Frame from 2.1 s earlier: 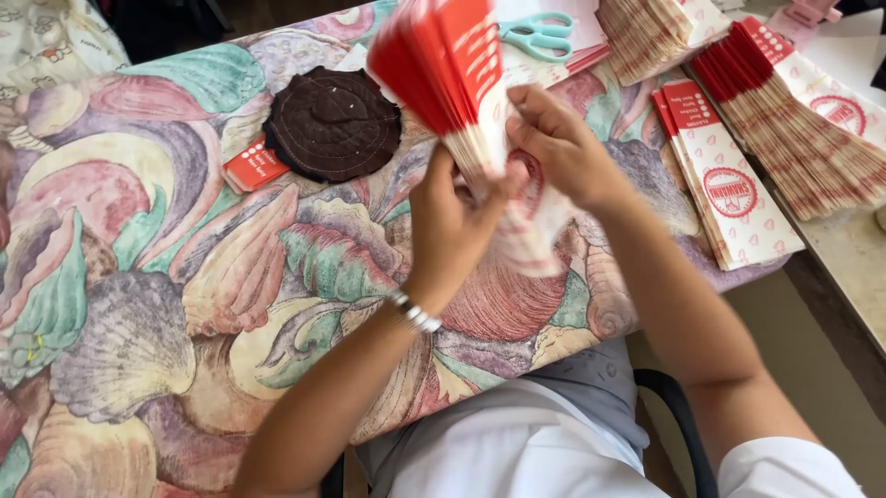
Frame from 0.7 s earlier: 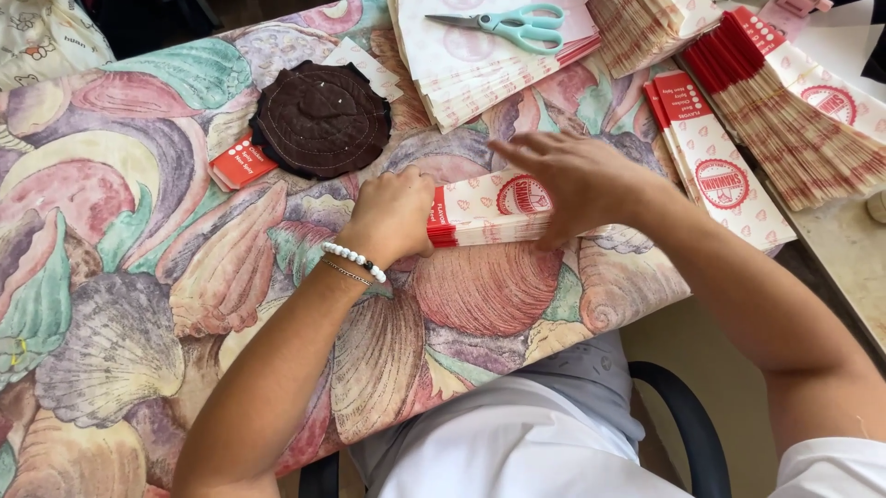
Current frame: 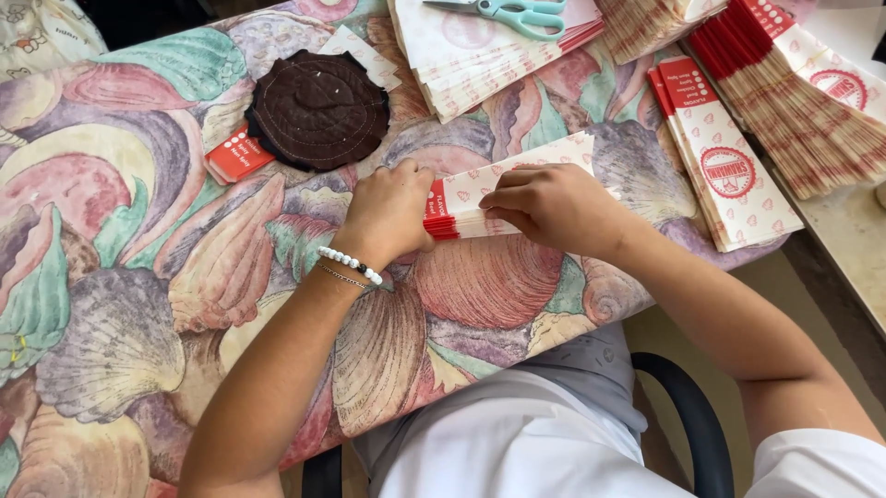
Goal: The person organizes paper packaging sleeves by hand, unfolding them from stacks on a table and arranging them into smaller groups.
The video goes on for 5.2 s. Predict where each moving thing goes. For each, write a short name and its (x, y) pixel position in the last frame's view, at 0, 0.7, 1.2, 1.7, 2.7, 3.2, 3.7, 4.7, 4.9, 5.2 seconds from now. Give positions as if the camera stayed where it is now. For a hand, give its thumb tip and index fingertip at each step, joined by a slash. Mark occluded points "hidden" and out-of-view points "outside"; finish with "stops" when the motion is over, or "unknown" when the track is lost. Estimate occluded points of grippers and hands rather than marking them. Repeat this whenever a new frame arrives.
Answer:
single unfolded translucent paper sleeve: hidden hidden hidden (497, 200) (519, 111) (604, 93) (800, 63) hidden hidden hidden
single red and white paper sleeve: hidden hidden hidden hidden hidden (452, 148) (501, 168) (541, 145) (541, 147) (525, 157)
left hand: (427, 244)/(428, 185) (424, 245)/(426, 187) (424, 245)/(427, 188) (462, 252)/(443, 143) (409, 138)/(400, 117) (397, 133)/(395, 130) (398, 187)/(424, 173) (445, 209)/(380, 182) (453, 179)/(453, 171) (432, 167)/(439, 163)
right hand: (491, 211)/(492, 213) (486, 215)/(493, 217) (483, 222)/(484, 229) (491, 181)/(479, 191) (606, 110)/(622, 52) (708, 95)/(716, 75) (849, 101)/(846, 82) (622, 128)/(615, 97) (621, 130)/(605, 98) (602, 169)/(661, 42)

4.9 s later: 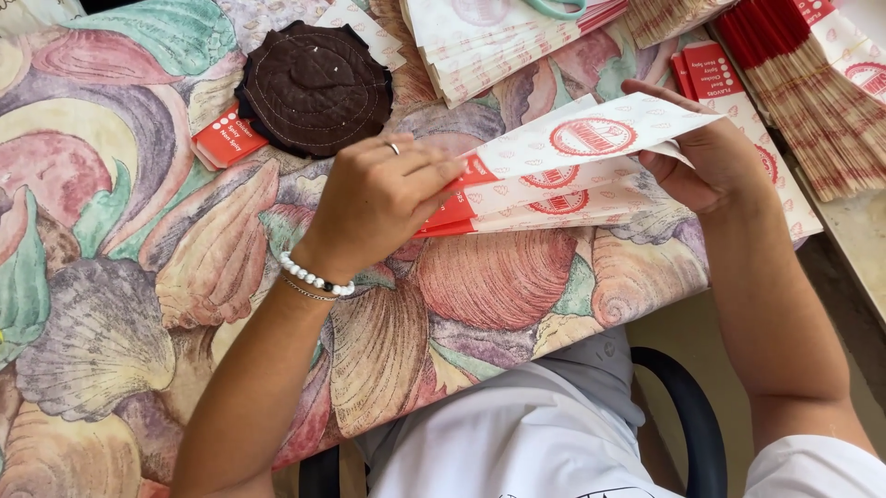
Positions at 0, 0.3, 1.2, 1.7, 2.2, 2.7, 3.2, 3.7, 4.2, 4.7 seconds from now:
thick stack of red and white paper sleeves: (523, 205) (523, 205) (523, 205) (518, 187) (518, 203) (532, 60) (499, 83) (512, 84) (510, 39) (501, 10)
single red and white paper sleeve: (561, 142) (547, 156) (521, 171) hidden hidden hidden hidden hidden hidden hidden
left hand: (467, 178)/(467, 169) (444, 164)/(453, 160) (485, 285)/(480, 123) (464, 241)/(453, 174) (456, 245)/(455, 178) (512, 113)/outside (509, 130)/(453, 94) (506, 135)/(434, 51) (544, 101)/(471, 51) (534, 84)/(440, 12)
right hand: (645, 124)/(629, 89) (631, 172)/(711, 34) (539, 240)/(513, 139) (523, 242)/(465, 127) (494, 185)/(467, 169) (564, 43)/(567, 14) (518, 130)/(495, 92) (526, 117)/(511, 73) (540, 101)/(519, 51) (531, 104)/(520, 39)

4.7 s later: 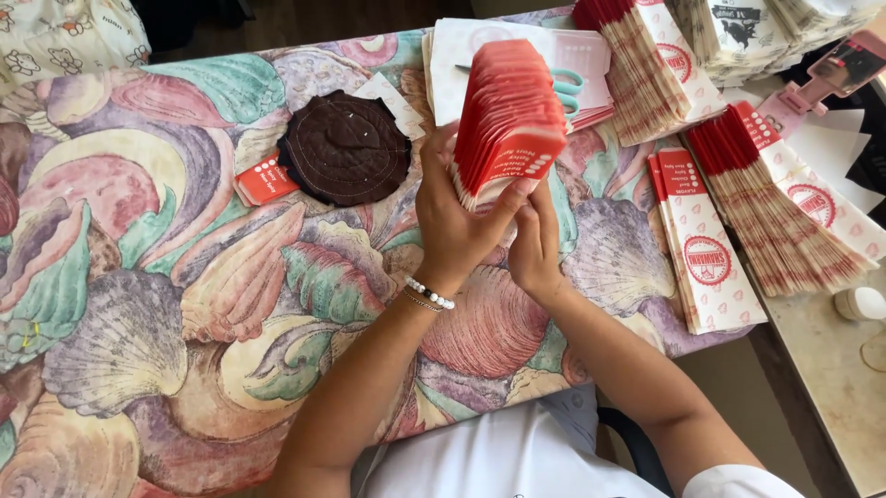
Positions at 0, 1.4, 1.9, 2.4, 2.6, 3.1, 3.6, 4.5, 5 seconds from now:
thick stack of red and white paper sleeves: (504, 145) (515, 227) (544, 241) (538, 238) (536, 235) (535, 234) (543, 235) (547, 236) (552, 237)
left hand: (526, 187)/(461, 125) (524, 289)/(481, 260) (477, 265)/(484, 211) (481, 258)/(485, 211) (465, 261)/(481, 205) (455, 249)/(468, 212) (458, 256)/(468, 213) (492, 258)/(504, 234) (494, 273)/(547, 180)
right hand: (525, 193)/(521, 144) (530, 206)/(506, 194) (535, 274)/(530, 180) (551, 281)/(528, 191) (551, 282)/(531, 190) (545, 266)/(550, 215) (532, 273)/(510, 257) (749, 261)/(773, 253) (575, 220)/(573, 182)

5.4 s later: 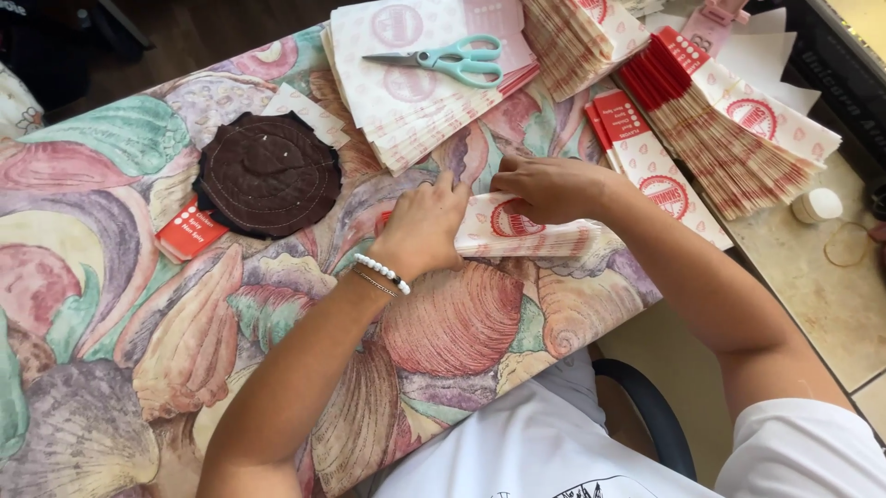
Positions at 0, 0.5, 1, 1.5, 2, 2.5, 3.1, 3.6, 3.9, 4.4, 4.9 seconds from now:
thick stack of red and white paper sleeves: (496, 225) (488, 186) (514, 173) (519, 180) (498, 248) (498, 248) (498, 248) (498, 248) (498, 248) (498, 248) (505, 251)
dark brown round fabric weight: (267, 174) (267, 174) (267, 174) (270, 174) (250, 193) (252, 196) (256, 190) (284, 189) (320, 177) (315, 174) (326, 170)
thin stack of red and white paper sleeves: (191, 230) (191, 230) (191, 230) (191, 230) (191, 230) (191, 230) (142, 250) (214, 245) (250, 225) (326, 178) (326, 178)
wide pile of unfolded paper sleeves: (429, 77) (429, 77) (429, 77) (429, 77) (429, 77) (429, 77) (425, 63) (426, 56) (427, 48) (435, 71) (435, 71)
left hand: (454, 266)/(457, 201) (349, 153)/(320, 128) (221, 175)/(170, 162) (243, 199)/(216, 192) (216, 189)/(165, 157) (259, 182)/(208, 141) (268, 182)/(224, 149) (293, 170)/(264, 130) (329, 158)/(298, 125) (299, 118)/(304, 121) (296, 138)/(289, 141)
right hand: (507, 210)/(496, 194) (531, 176)/(509, 154) (544, 161)/(529, 151) (551, 166)/(542, 170) (492, 214)/(459, 158) (417, 173)/(370, 160) (385, 165)/(368, 156) (383, 123)/(375, 141) (401, 100)/(383, 113) (373, 192)/(336, 93) (496, 235)/(464, 205)

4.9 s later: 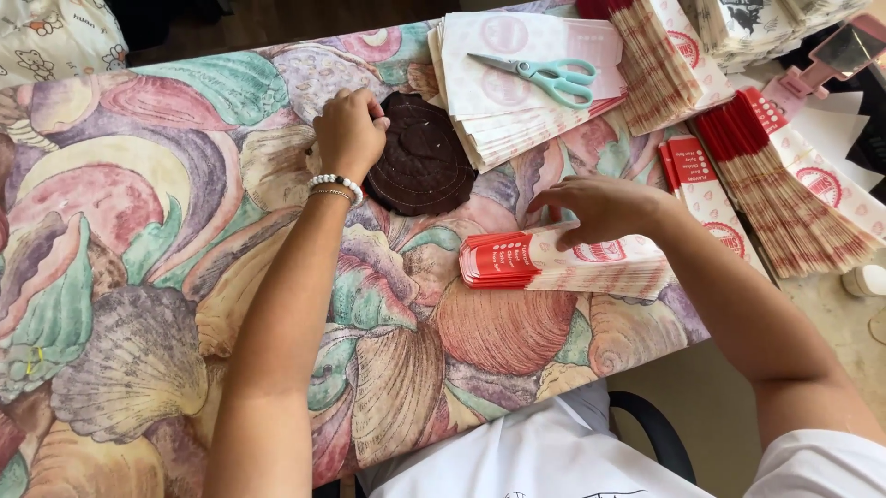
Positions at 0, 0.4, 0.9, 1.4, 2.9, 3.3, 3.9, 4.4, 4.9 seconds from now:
thick stack of red and white paper sleeves: (568, 263) (564, 263) (562, 266) (387, 179) (268, 232) stops
dark brown round fabric weight: (413, 155) (377, 114) (204, 249) (87, 256) (239, 180) stops
small bunch of red and white paper sleeves: (707, 214) (707, 214) (707, 214) (707, 214) (707, 214) (720, 213) (563, 260) (558, 258) (553, 263)
left hand: (382, 121)/(377, 122) (352, 65)/(342, 72) (120, 210)/(112, 214) (65, 246)/(33, 217) (462, 191)/(449, 177) (513, 243)/(519, 225) (486, 280)/(492, 252) (497, 313)/(510, 213) (489, 293)/(496, 258)
right hand: (559, 247)/(530, 214) (559, 246)/(536, 226) (558, 248)/(545, 233) (410, 170)/(401, 151) (692, 248)/(731, 230) (693, 235)/(697, 232) (563, 287)/(548, 288) (578, 301)/(579, 245) (603, 293)/(594, 282)

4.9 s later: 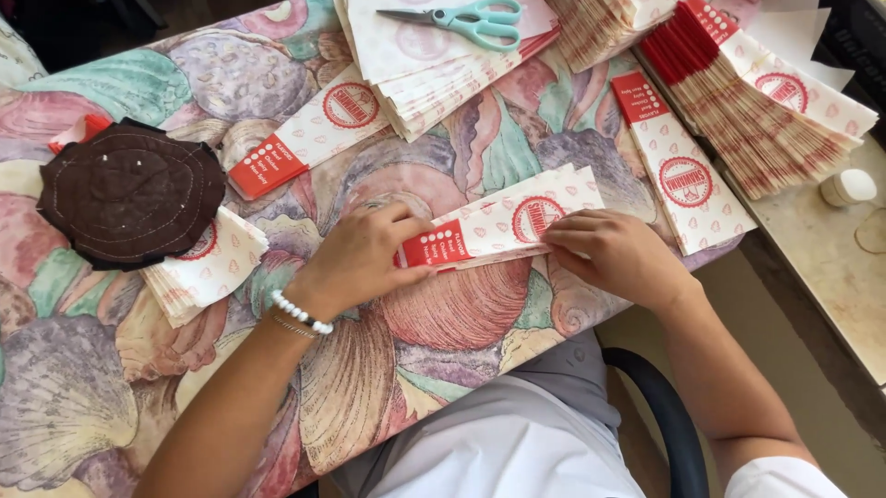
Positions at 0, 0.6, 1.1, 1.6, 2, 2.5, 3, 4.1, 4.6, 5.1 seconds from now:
small bunch of red and white paper sleeves: (491, 228) (503, 239) (673, 170) (511, 212) (433, 234) (409, 240) (423, 267) (349, 303) stops
single unfolded translucent paper sleeve: hidden hidden hidden hidden hidden (424, 239) (449, 247) (443, 209) (467, 205) (529, 167)
left hand: (430, 272)/(433, 233) (418, 267)/(439, 189) (395, 213)/(379, 167) (419, 267)/(364, 176) (392, 276)/(378, 209) (369, 262)/(367, 237) (390, 303)/(369, 221) (324, 239)/(319, 216) (328, 240)/(318, 231) (339, 275)/(342, 238)
right hand: (552, 252)/(542, 242) (501, 236)/(493, 182) (703, 134)/(693, 130) (528, 164)/(524, 172) (413, 218)/(412, 208) (421, 239)/(417, 238) (465, 238)/(480, 227) (495, 177)/(502, 165) (544, 158)/(555, 130) (588, 144)/(583, 120)

